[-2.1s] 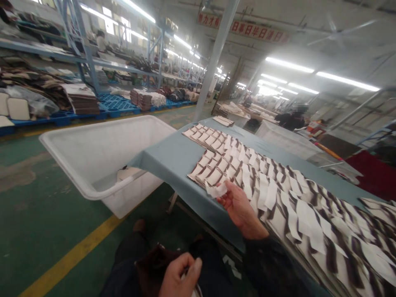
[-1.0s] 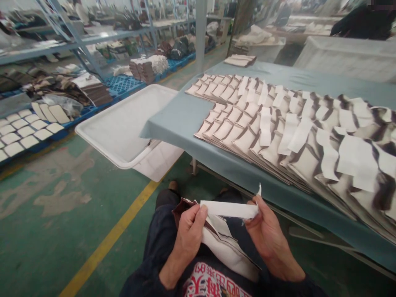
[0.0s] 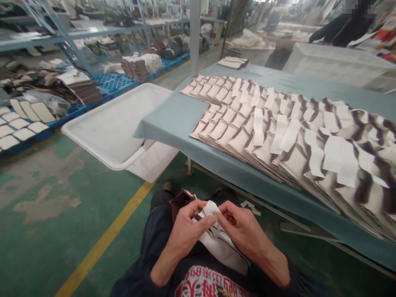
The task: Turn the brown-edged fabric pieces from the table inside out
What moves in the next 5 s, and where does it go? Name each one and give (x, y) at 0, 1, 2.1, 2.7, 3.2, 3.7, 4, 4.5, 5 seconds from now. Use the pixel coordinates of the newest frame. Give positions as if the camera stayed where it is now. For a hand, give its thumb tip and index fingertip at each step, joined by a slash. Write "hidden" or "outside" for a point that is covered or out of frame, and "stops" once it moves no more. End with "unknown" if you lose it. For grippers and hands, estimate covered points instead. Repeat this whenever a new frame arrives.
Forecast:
cream fabric pouch with brown lining: (215, 241) (213, 241) (207, 241) (208, 244) (209, 241) (206, 241) (208, 244) (208, 246) (205, 239)
white fabric strip: (210, 209) (207, 212) (203, 216) (206, 220) (205, 218) (217, 225) (218, 230) (207, 222) (208, 217)
left hand: (216, 215)/(212, 212) (205, 214)/(204, 224) (196, 208)/(195, 223) (202, 210)/(202, 223) (201, 208)/(196, 221) (194, 207)/(192, 220) (202, 211)/(198, 226) (204, 212)/(201, 223) (199, 207)/(197, 219)
right hand: (214, 213)/(218, 222) (204, 210)/(210, 217) (206, 212)/(214, 222) (207, 216)/(215, 225) (206, 217)/(216, 225) (222, 217)/(224, 222) (230, 212)/(232, 210) (209, 229)/(201, 203) (210, 223)/(205, 218)

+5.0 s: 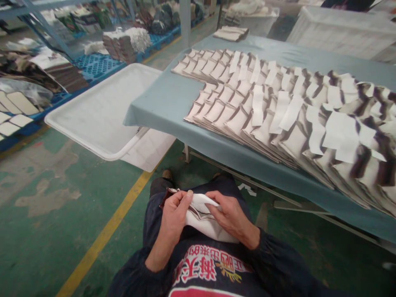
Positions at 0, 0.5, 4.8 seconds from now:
white fabric strip: (235, 62) (235, 62) (224, 58)
right hand: (206, 205)/(201, 201) (213, 211)/(214, 217) (230, 67)/(234, 68)

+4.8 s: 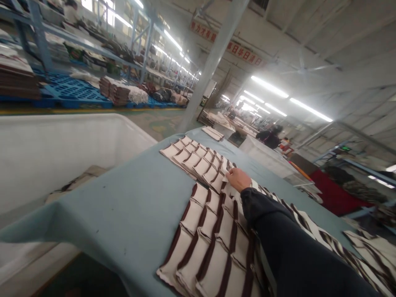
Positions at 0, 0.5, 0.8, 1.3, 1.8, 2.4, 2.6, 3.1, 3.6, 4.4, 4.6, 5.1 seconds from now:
white fabric strip: (225, 169) (241, 170) (303, 271) hidden hidden hidden hidden hidden hidden hidden hidden hidden
right hand: (225, 173)/(228, 174) (244, 168)/(248, 172) outside/(319, 291) unknown

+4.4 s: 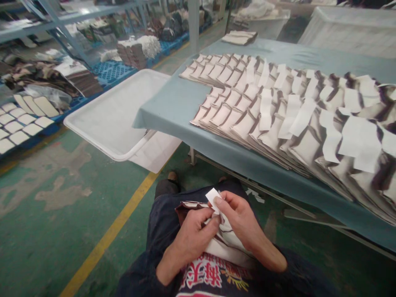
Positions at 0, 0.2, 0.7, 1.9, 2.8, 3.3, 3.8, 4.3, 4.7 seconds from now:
cream fabric pouch with brown lining: (217, 239) (218, 238) (212, 229) (209, 228) (202, 220) (199, 216) stops
white fabric strip: (216, 203) (219, 199) (210, 198) (207, 202) (211, 207) (208, 210) (206, 208) (204, 209) (202, 209)
left hand: (221, 216)/(218, 232) (217, 214)/(216, 223) (211, 204)/(214, 209) (203, 202)/(211, 208) (199, 220)/(205, 221) (198, 215)/(203, 219) (200, 214)/(205, 217) (198, 213)/(203, 214) (200, 211)/(205, 212)
right hand: (213, 197)/(216, 208) (215, 195)/(216, 204) (216, 201)/(212, 203) (208, 195)/(209, 202) (213, 203)/(215, 210) (203, 203)/(205, 211) (203, 200)/(204, 204) (203, 201)/(201, 204) (201, 200)/(201, 204)

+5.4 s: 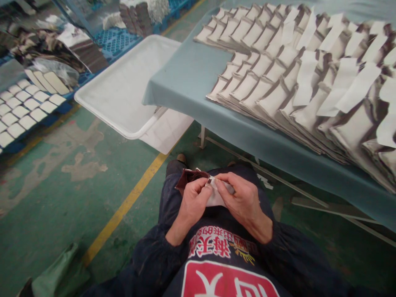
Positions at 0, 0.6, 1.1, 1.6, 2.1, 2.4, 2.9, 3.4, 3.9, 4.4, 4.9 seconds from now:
cream fabric pouch with brown lining: (210, 195) (215, 196) (221, 204) (223, 207) (229, 212) (231, 207) (226, 209) (226, 211) (227, 212) (226, 212) (225, 221)
white fabric strip: (217, 190) (221, 189) (222, 191) (223, 194) (233, 197) (237, 198) (230, 195) (232, 200) (232, 201) (229, 199) (232, 210)
left hand: (213, 187)/(214, 195) (213, 191)/(219, 193) (215, 193)/(218, 197) (216, 186)/(211, 193) (220, 188)/(218, 197) (220, 186)/(215, 196) (222, 189)/(221, 188) (223, 191)/(222, 190) (217, 190)/(221, 189) (213, 187)/(222, 187) (211, 198)/(227, 194)
right hand: (218, 181)/(215, 184) (216, 183)/(215, 184) (216, 182)/(216, 188) (220, 176)/(222, 183) (224, 183)/(222, 174) (224, 181)/(242, 188) (236, 183)/(236, 187) (238, 191)/(240, 193) (233, 190)/(241, 193) (225, 187)/(233, 192) (219, 181)/(234, 197)

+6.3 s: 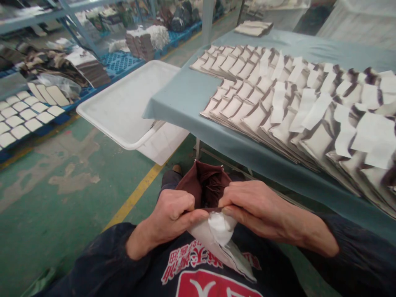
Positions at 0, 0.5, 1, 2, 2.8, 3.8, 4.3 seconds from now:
cream fabric pouch with brown lining: (212, 221) (212, 226) (214, 220) (224, 202) (229, 217) (221, 210) (216, 210)
white fabric strip: (221, 226) (218, 234) (231, 251) (202, 194) hidden hidden hidden
left hand: (207, 214)/(183, 220) (204, 205)/(196, 225) (227, 230)/(204, 248) (196, 168)/(185, 183) (222, 177)/(219, 186) (221, 184)/(212, 190) (208, 181)/(210, 185)
right hand: (223, 207)/(226, 217) (217, 212)/(219, 219) (227, 234)/(228, 228) (235, 207)/(254, 182) (226, 183)/(230, 183) (220, 181)/(221, 185) (221, 181)/(220, 182)

